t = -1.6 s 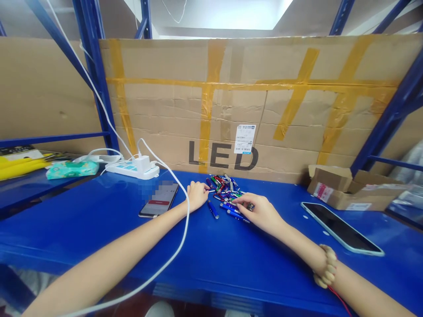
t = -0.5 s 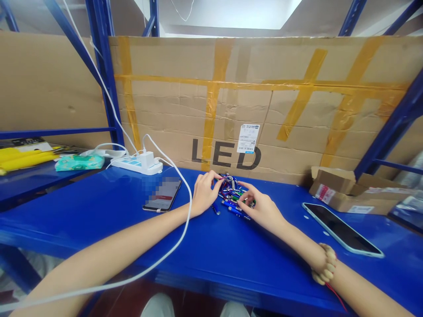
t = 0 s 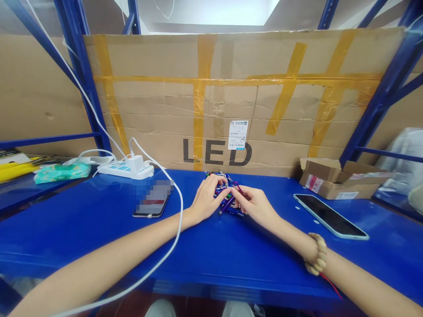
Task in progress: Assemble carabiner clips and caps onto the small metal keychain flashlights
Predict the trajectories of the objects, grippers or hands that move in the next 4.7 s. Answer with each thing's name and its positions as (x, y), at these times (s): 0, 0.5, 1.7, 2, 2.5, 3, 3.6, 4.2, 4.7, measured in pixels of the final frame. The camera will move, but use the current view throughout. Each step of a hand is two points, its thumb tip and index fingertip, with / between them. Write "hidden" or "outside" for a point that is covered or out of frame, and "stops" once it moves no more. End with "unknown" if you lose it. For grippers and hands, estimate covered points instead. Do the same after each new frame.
right hand: (231, 190)/(233, 202) (237, 181)/(230, 184) (233, 191)/(231, 187) (232, 191)/(233, 190) (234, 193)/(229, 186) (233, 191)/(229, 185) (236, 190)/(229, 182) (236, 192)/(234, 191) (238, 191)/(237, 190)

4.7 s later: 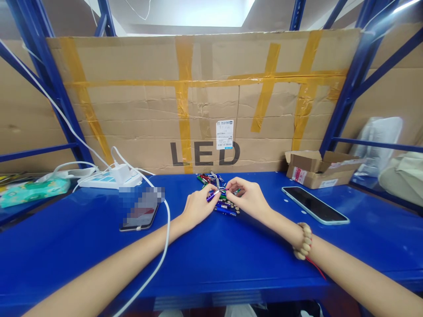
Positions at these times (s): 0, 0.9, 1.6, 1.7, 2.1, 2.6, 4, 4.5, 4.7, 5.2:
left hand: (219, 193)/(218, 193) (217, 190)/(215, 193) (218, 192)/(218, 198) (218, 192)/(218, 198) (218, 192)/(215, 200) (213, 186)/(211, 194) (218, 192)/(220, 197) stops
right hand: (228, 192)/(227, 191) (221, 197)/(218, 185) (222, 199)/(217, 189) (223, 199)/(217, 190) (221, 200)/(218, 203) (220, 195)/(211, 188) (223, 200)/(223, 201) (222, 201)/(225, 206) (221, 200)/(226, 206) (223, 197)/(225, 204)

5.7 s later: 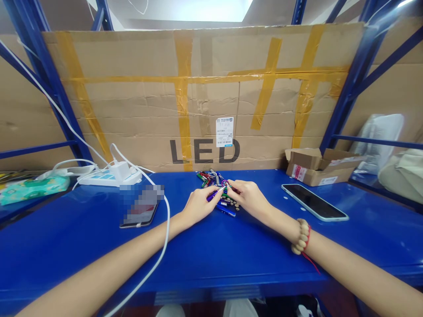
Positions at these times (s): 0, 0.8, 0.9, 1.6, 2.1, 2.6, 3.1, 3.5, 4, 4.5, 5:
purple-blue metal keychain flashlight: (214, 195) (207, 189) (207, 189) (207, 187) (206, 184) (206, 184) (207, 186) (215, 189) (218, 193) (209, 188) (210, 190)
left hand: (221, 191)/(225, 191) (214, 185)/(214, 183) (214, 185)/(214, 183) (213, 184)/(214, 181) (210, 182)/(212, 179) (211, 182)/(213, 180) (212, 183)/(215, 180) (221, 191)/(223, 186) (222, 193)/(225, 192) (216, 186)/(215, 189) (216, 192)/(219, 189)
right hand: (226, 188)/(228, 194) (235, 185)/(227, 184) (237, 185)/(228, 184) (237, 187)/(236, 187) (237, 182)/(241, 196) (235, 183)/(230, 187) (233, 181)/(233, 190) (223, 184)/(222, 188) (224, 186)/(223, 192) (230, 178)/(228, 181) (229, 180)/(227, 183)

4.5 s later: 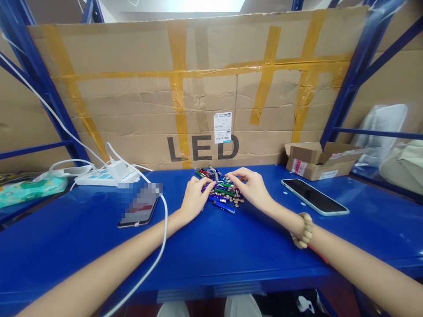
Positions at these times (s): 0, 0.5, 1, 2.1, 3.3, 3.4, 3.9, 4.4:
purple-blue metal keychain flashlight: (208, 186) (209, 187) (211, 189) (197, 182) hidden hidden hidden hidden
left hand: (214, 183)/(214, 186) (214, 189)/(218, 186) (215, 189)/(221, 186) (198, 182)/(202, 176) (200, 185)/(204, 182) (199, 185)/(203, 182) (195, 184)/(196, 183) (206, 186)/(204, 187)
right hand: (229, 175)/(226, 178) (227, 177)/(226, 180) (225, 189)/(223, 191) (226, 190)/(221, 191) stops

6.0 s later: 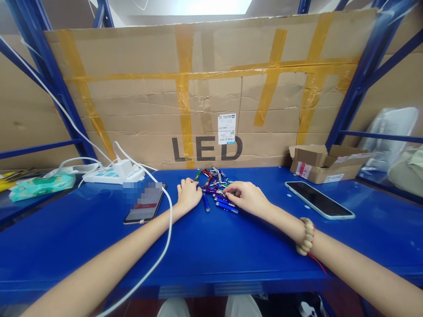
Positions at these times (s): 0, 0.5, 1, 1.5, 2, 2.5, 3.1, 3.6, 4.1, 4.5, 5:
green metal keychain flashlight: (198, 176) (196, 178) (197, 183) (195, 181) (219, 186) (229, 188) (232, 178) (226, 179) (226, 178) (225, 179) (223, 182)
left hand: (197, 187)/(200, 186) (195, 188)/(198, 183) (196, 187)/(198, 183) (197, 180)/(201, 177) (216, 187)/(221, 183) (220, 195)/(231, 189) (220, 188)/(221, 184) (214, 183)/(217, 181) (217, 184)/(216, 185) (214, 182)/(218, 177) (215, 183)/(218, 179)

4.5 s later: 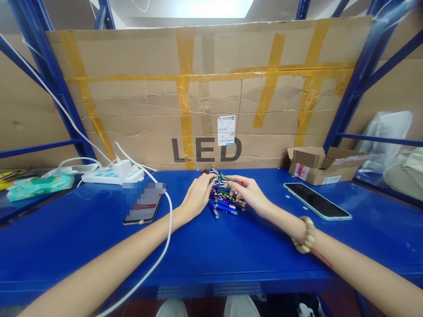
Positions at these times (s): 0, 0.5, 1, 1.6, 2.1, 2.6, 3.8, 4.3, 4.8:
green metal keychain flashlight: (225, 180) (223, 183) (225, 182) (222, 186) (222, 189) (221, 192) (217, 191) (223, 189) (226, 187)
left hand: (213, 182)/(218, 178) (214, 183)/(217, 180) (216, 184)/(218, 182) (219, 186)/(214, 189) (216, 186)/(213, 193) (218, 189)/(218, 195) (221, 193)/(223, 185) (222, 193)/(222, 187) (227, 198)/(225, 192)
right hand: (227, 181)/(221, 178) (224, 182)/(220, 184) (226, 181)/(223, 182) (223, 186)/(220, 184) (221, 194)/(215, 187) (222, 197)/(221, 194) (227, 183)/(226, 187) (228, 183)/(226, 189) (228, 179)/(222, 184)

